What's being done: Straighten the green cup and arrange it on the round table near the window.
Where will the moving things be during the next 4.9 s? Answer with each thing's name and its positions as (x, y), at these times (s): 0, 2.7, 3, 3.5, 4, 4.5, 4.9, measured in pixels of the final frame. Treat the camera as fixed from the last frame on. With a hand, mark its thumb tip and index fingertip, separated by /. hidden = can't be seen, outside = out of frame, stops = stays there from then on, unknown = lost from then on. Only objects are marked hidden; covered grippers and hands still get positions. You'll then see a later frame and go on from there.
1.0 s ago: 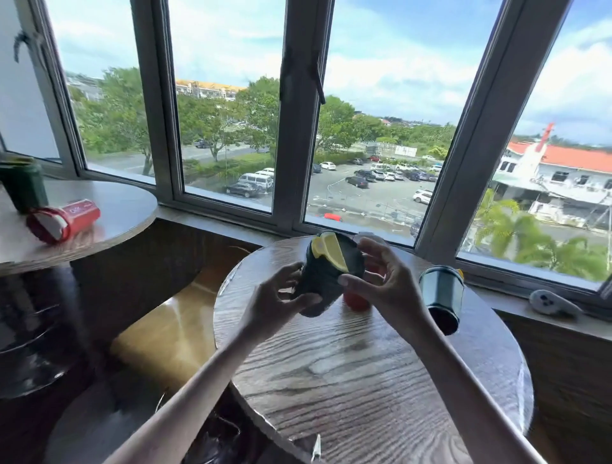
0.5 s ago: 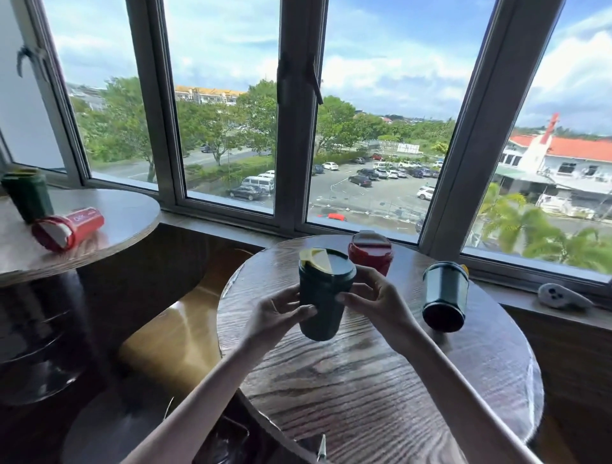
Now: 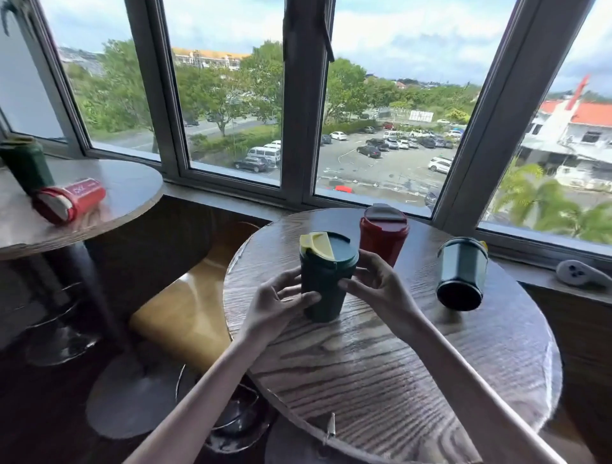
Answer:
green cup with yellow lid flap: (326, 276) (336, 277) (336, 277) (326, 275) (353, 260) (368, 276) (368, 276)
green cup with yellow lid flap: (462, 274) (485, 264) (484, 263) (485, 265) (462, 256) (434, 274) (433, 275)
left hand: (321, 299)/(311, 271) (469, 292)/(447, 260) (447, 292)/(429, 274) (348, 289)/(289, 270) (376, 276)/(332, 251) (392, 297)/(348, 268) (388, 306)/(348, 273)
right hand: (336, 285)/(344, 254) (488, 282)/(489, 251) (467, 285)/(484, 255) (459, 285)/(489, 252) (446, 283)/(462, 247) (424, 304)/(432, 265) (427, 312)/(434, 268)

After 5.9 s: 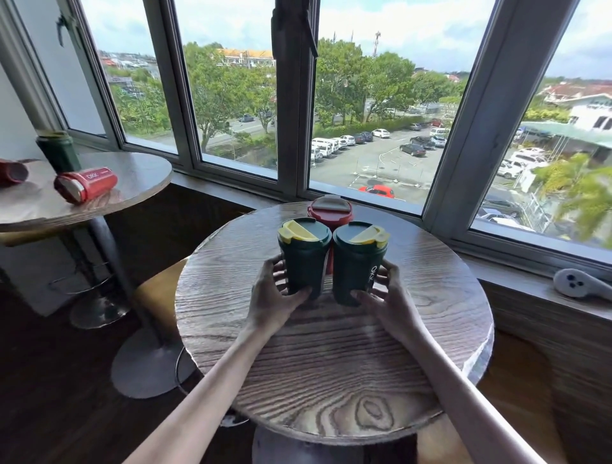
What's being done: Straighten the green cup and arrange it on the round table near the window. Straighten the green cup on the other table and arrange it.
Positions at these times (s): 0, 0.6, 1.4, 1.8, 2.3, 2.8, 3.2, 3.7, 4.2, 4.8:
left hand: (312, 290)/(285, 256) (313, 291)/(284, 256) (304, 301)/(277, 275) (303, 373)/(290, 345) outside unknown
right hand: (352, 294)/(373, 259) (355, 293)/(373, 258) (361, 312)/(385, 278) (363, 385)/(369, 349) outside unknown

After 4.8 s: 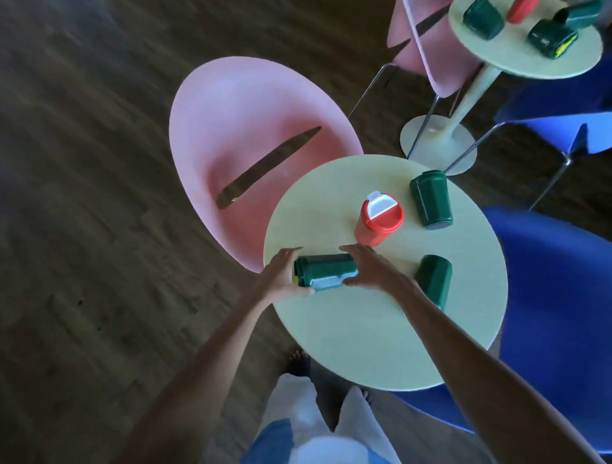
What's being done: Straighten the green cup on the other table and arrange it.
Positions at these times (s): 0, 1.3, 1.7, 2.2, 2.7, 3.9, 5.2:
green cup with yellow lid flap: (324, 271) (317, 238) (318, 245) (326, 250) stops
green cup with yellow lid flap: (433, 280) (433, 280) (433, 280) (433, 280) (430, 283) (446, 298) (447, 295)
left hand: (313, 293)/(302, 249) (317, 254)/(303, 237) (314, 269)/(304, 247) (322, 273)/(310, 244) (368, 320)/(364, 299) (452, 294)/(449, 275) (445, 190)/(441, 196)
right hand: (345, 282)/(343, 247) (332, 271)/(340, 243) (327, 276)/(335, 251) (329, 276)/(338, 254) (417, 301)/(422, 285) (471, 312)/(473, 293) (459, 206)/(455, 205)

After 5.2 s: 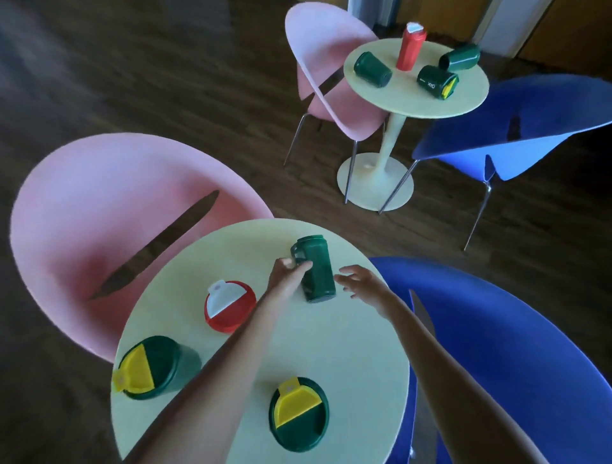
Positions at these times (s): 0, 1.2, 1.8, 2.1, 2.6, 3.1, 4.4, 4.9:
green cup with yellow lid flap: (157, 367) (157, 367) (157, 367) (157, 367) (157, 367) (168, 369) (224, 380) (220, 382)
green cup with yellow lid flap: (298, 413) (298, 413) (298, 413) (298, 413) (292, 412) (288, 414) (275, 392) (275, 394)
green cup with yellow lid flap: (315, 268) (342, 277) (339, 282) stops
left hand: (312, 262)/(304, 271) (333, 302)/(321, 272) (313, 320)/(305, 304) (204, 397)/(206, 374) (151, 413)/(138, 342) (161, 410)/(150, 347) (220, 424)/(206, 360) (220, 425)/(204, 357)
right hand: (334, 276)/(338, 271) (346, 302)/(355, 274) (351, 326)/(355, 317) (311, 395)/(319, 372) (269, 446)/(316, 383) (272, 457)/(304, 382) (244, 428)/(301, 371) (244, 423)/(303, 372)

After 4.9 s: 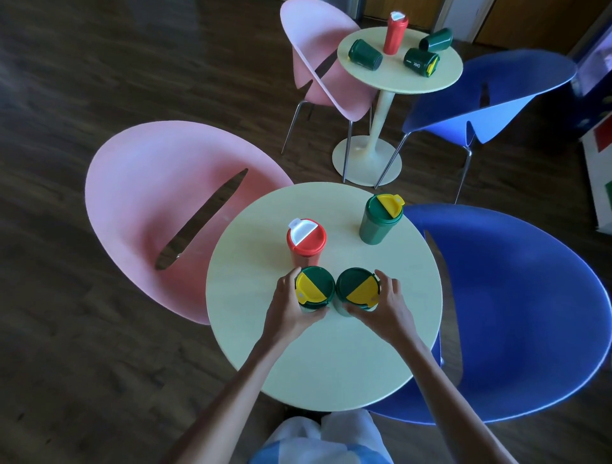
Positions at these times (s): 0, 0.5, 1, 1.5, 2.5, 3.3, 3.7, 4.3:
green cup with yellow lid flap: (381, 218) (381, 217) (379, 217) (358, 242) stops
red cup with white lid flap: (306, 241) (307, 240) (309, 239) (320, 244) (319, 247) stops
left hand: (327, 309)/(303, 268) (321, 252)/(299, 221) (322, 253)/(303, 217) (332, 260)/(316, 221) (331, 263)/(313, 225) (318, 289)/(289, 261) (325, 310)/(298, 273) (325, 311)/(296, 269)
right hand: (344, 306)/(376, 271) (374, 221)/(403, 199) (373, 224)/(397, 192) (358, 257)/(368, 214) (350, 261)/(363, 221) (358, 290)/(381, 264) (352, 311)/(372, 274) (353, 312)/(376, 270)

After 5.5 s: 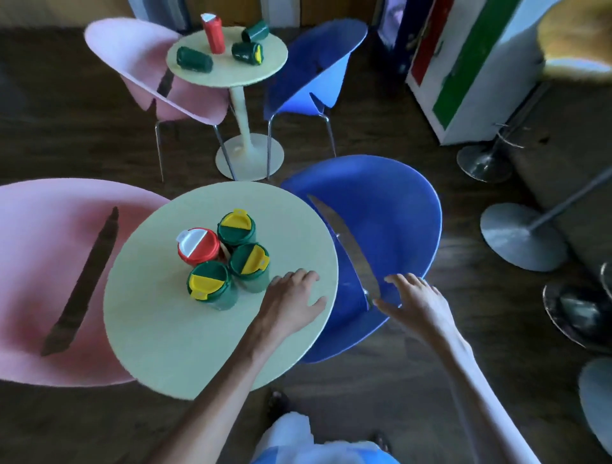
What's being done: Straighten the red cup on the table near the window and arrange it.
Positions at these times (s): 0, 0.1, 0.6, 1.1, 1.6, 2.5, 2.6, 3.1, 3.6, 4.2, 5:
left hand: (326, 293)/(317, 274) (354, 293)/(344, 274) (574, 356)/(555, 321) outside outside outside outside outside outside outside outside
right hand: (375, 298)/(386, 279) (409, 305)/(422, 286) outside outside outside outside outside outside outside outside outside

